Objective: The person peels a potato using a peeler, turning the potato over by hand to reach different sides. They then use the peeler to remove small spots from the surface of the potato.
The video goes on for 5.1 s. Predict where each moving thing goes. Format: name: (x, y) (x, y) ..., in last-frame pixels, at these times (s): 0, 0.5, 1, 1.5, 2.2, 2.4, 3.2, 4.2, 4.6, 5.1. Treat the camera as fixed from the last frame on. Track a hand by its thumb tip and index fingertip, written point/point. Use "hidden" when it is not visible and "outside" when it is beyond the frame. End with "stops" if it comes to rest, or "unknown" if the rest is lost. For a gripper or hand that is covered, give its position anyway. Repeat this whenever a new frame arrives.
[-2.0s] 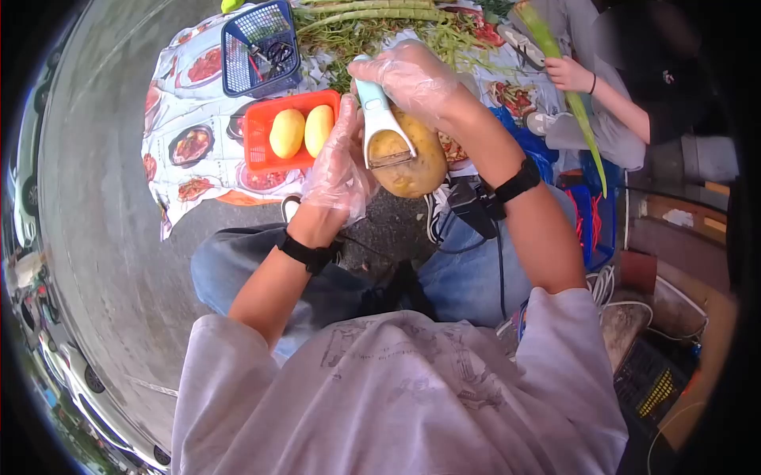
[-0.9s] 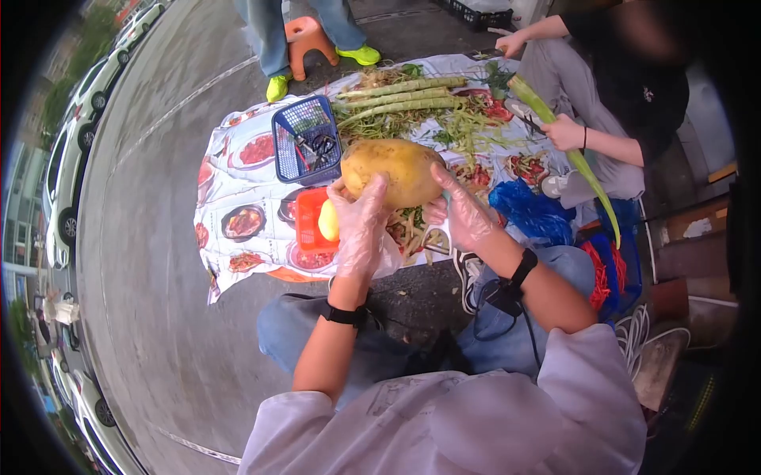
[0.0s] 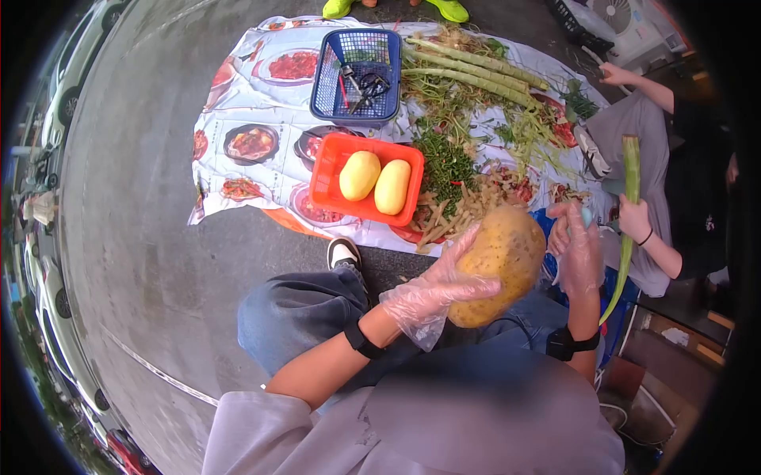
large potato: (498, 264) (479, 225) (488, 275) (489, 267) (478, 254) (475, 251) (477, 257) (486, 273) (478, 261) (491, 252)
white peeler with light blue handle: (575, 228) (537, 210) (580, 219) (589, 204) (557, 253) (564, 248) (602, 267) (583, 302) (583, 277) (536, 265)
left hand: (495, 287)/(484, 227) (476, 250)/(465, 200) (463, 257)/(484, 235) (455, 240)/(498, 210) unknown
right hand: (567, 207)/(547, 213) (561, 189)/(541, 195) (609, 230)/(587, 209) (602, 225)/(568, 204) (553, 278)/(567, 253) (558, 277)/(570, 256) (609, 280)/(576, 281) (596, 311)/(560, 316) (599, 277)/(572, 296) (554, 267)/(530, 299)

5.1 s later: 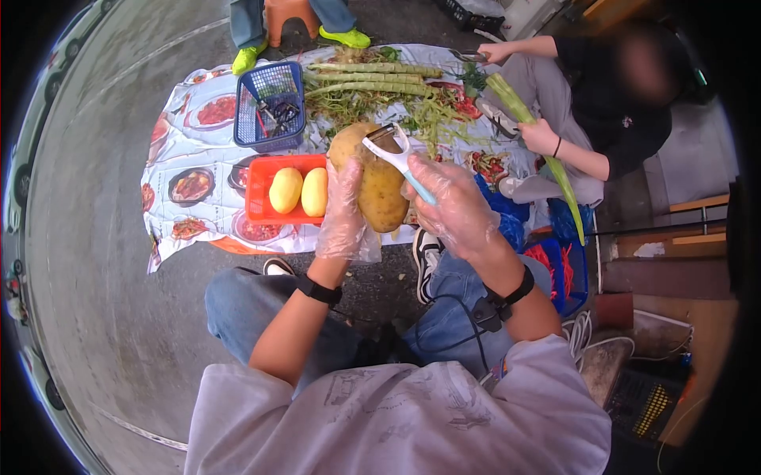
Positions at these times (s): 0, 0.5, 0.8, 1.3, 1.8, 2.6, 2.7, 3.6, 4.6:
large potato: (372, 178) (374, 171) (373, 171) (367, 161) (338, 118) (355, 142) (353, 144) (373, 157) (359, 148)
white peeler with light blue handle: (400, 163) (403, 159) (399, 158) (388, 153) (417, 196) (451, 155) (457, 153) (408, 139) (448, 166)
left hand: (353, 160)/(367, 139) (364, 156)/(360, 134) (361, 156)/(357, 137) (343, 139)/(363, 130) (304, 104)/(317, 97) (321, 120)/(340, 111) (321, 123)/(336, 114) (354, 131)/(372, 124) (320, 118)/(344, 110)
right hand: (416, 158)/(411, 194) (416, 155)/(413, 184) (414, 154)/(410, 185) (395, 152)/(397, 178) (421, 192)/(422, 214) (433, 158)/(436, 157) (441, 152)/(442, 155) (420, 138)/(418, 169) (445, 170)/(457, 179)

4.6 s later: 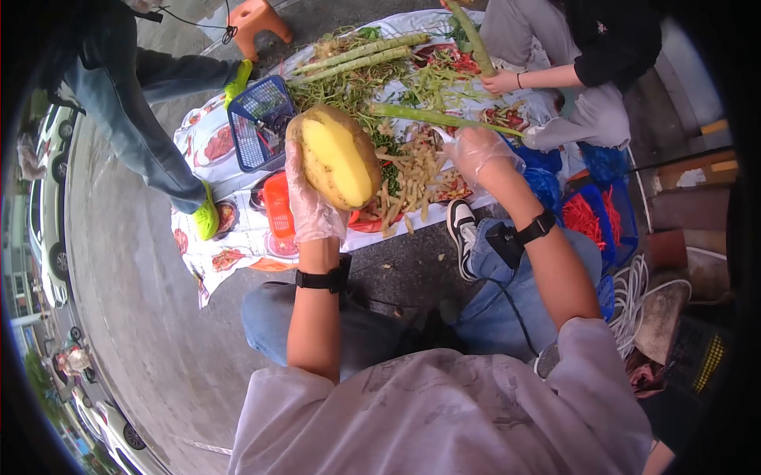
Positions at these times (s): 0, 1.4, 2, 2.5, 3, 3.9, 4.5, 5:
large potato: (337, 157) (381, 247) (370, 240) (357, 227) (360, 211) (341, 147) (336, 169) (353, 175)
white peeler with light blue handle: (449, 140) (393, 156) (435, 125) (406, 170) (401, 159) (424, 147) (459, 118) (405, 128)
left hand: (283, 144)/(311, 122) (353, 214)/(379, 203) (335, 223)/(364, 206) (333, 222)/(350, 202) (339, 207)/(348, 180) (308, 141)/(316, 117) (293, 169)/(310, 139) (327, 174)/(339, 149)
right hand: (447, 146)/(463, 151) (378, 147)/(380, 151) (428, 106)/(424, 109) (407, 154)/(408, 155) (405, 140)/(402, 143) (434, 136)/(433, 145) (467, 103)/(474, 111) (413, 106)/(421, 117)

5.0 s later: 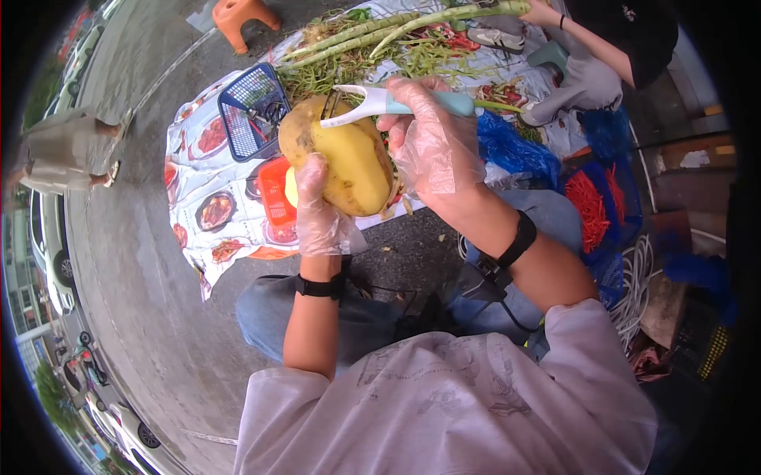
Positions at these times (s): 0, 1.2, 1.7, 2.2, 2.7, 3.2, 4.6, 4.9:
large potato: (339, 157) (319, 132) (282, 129) (291, 141) (294, 153) (290, 146) (268, 152) (294, 155)
white peeler with light blue handle: (388, 103) (392, 106) (423, 136) (429, 100) (394, 122) (423, 132) (418, 115) (370, 136)
left hand: (310, 156)/(324, 131) (277, 142)/(298, 108) (234, 139)/(257, 108) (235, 153)/(276, 112) (244, 152)/(276, 125) (245, 151)/(283, 118) (223, 157)/(260, 123) (246, 155)/(278, 135)
right hand: (395, 79)/(405, 90) (404, 86)/(410, 96) (428, 118)/(433, 123) (414, 95)/(422, 94) (405, 103)/(403, 106) (418, 120)/(424, 124) (411, 113)/(417, 113) (369, 134)/(371, 125)

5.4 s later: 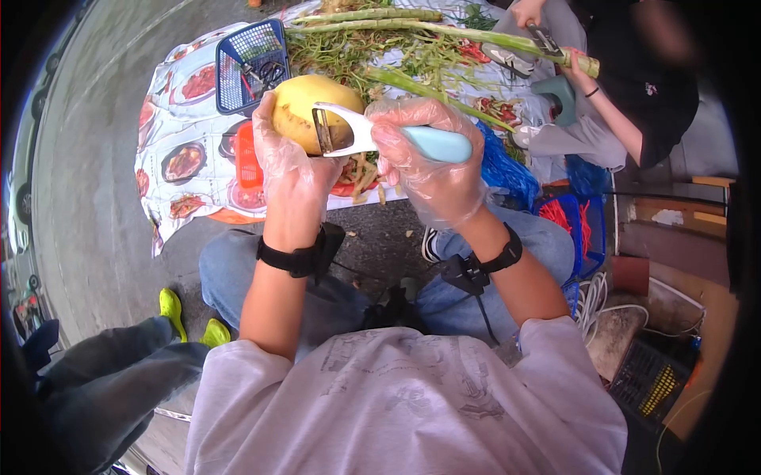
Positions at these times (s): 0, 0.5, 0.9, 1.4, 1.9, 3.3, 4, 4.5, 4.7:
large potato: (314, 113) (282, 112) (294, 115) (340, 77) (387, 146) (345, 136) (313, 88) (357, 107) (358, 108)
white peeler with light blue handle: (383, 134) (423, 111) (455, 83) (415, 65) (385, 41) (410, 91) (406, 139) (437, 77) (421, 78)
left hand: (271, 93)/(308, 88) (233, 100)/(283, 83) (237, 95)/(274, 85) (302, 89)/(311, 56) (333, 113)/(403, 119) (323, 133)/(332, 114) (280, 80)/(304, 69) (338, 103)/(340, 89) (340, 103)/(344, 89)
right hand: (379, 138)/(381, 125) (412, 109)/(419, 103) (462, 75)/(450, 68) (430, 47)/(376, 45) (409, 22)/(363, 29) (429, 115)/(420, 72) (422, 147)/(414, 123) (449, 104)/(451, 64) (430, 105)/(434, 62)

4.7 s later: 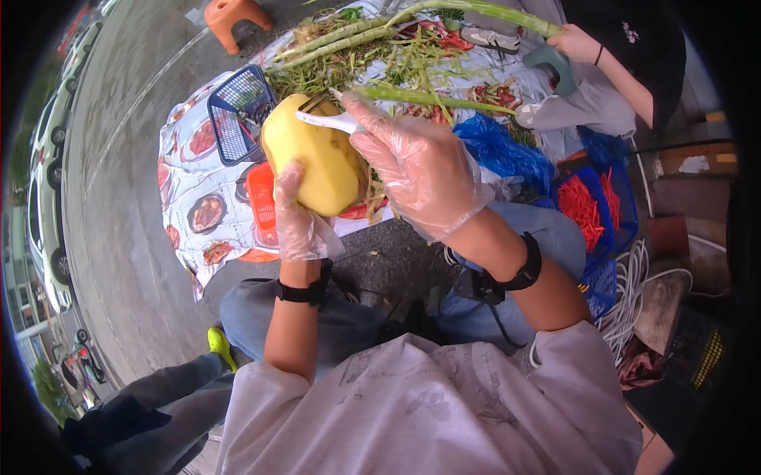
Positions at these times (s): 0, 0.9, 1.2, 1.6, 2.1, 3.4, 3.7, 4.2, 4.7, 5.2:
large potato: (315, 156) (295, 147) (291, 146) (262, 149) (292, 146) (305, 147) (287, 149) (298, 162) (303, 167) (312, 172)
white peeler with light blue handle: (342, 121) (340, 125) (330, 141) (387, 153) (334, 134) (354, 150) (402, 90) (410, 148) (354, 147) (342, 128)
left hand: (290, 161)/(302, 138) (266, 153)/(282, 129) (268, 151)/(285, 128) (226, 155)/(250, 132) (270, 150)/(288, 127) (282, 148)/(299, 130) (248, 153)/(274, 128) (257, 156)/(279, 136) (260, 168)/(298, 146) (278, 176)/(312, 151)
right hand: (361, 144)/(351, 99) (361, 147)/(349, 103) (349, 164)/(336, 122) (401, 168)/(396, 140) (353, 159)/(343, 116) (373, 163)/(365, 134) (403, 113)/(408, 85) (385, 115)/(379, 134) (354, 152)/(340, 164) (345, 157)/(348, 154)

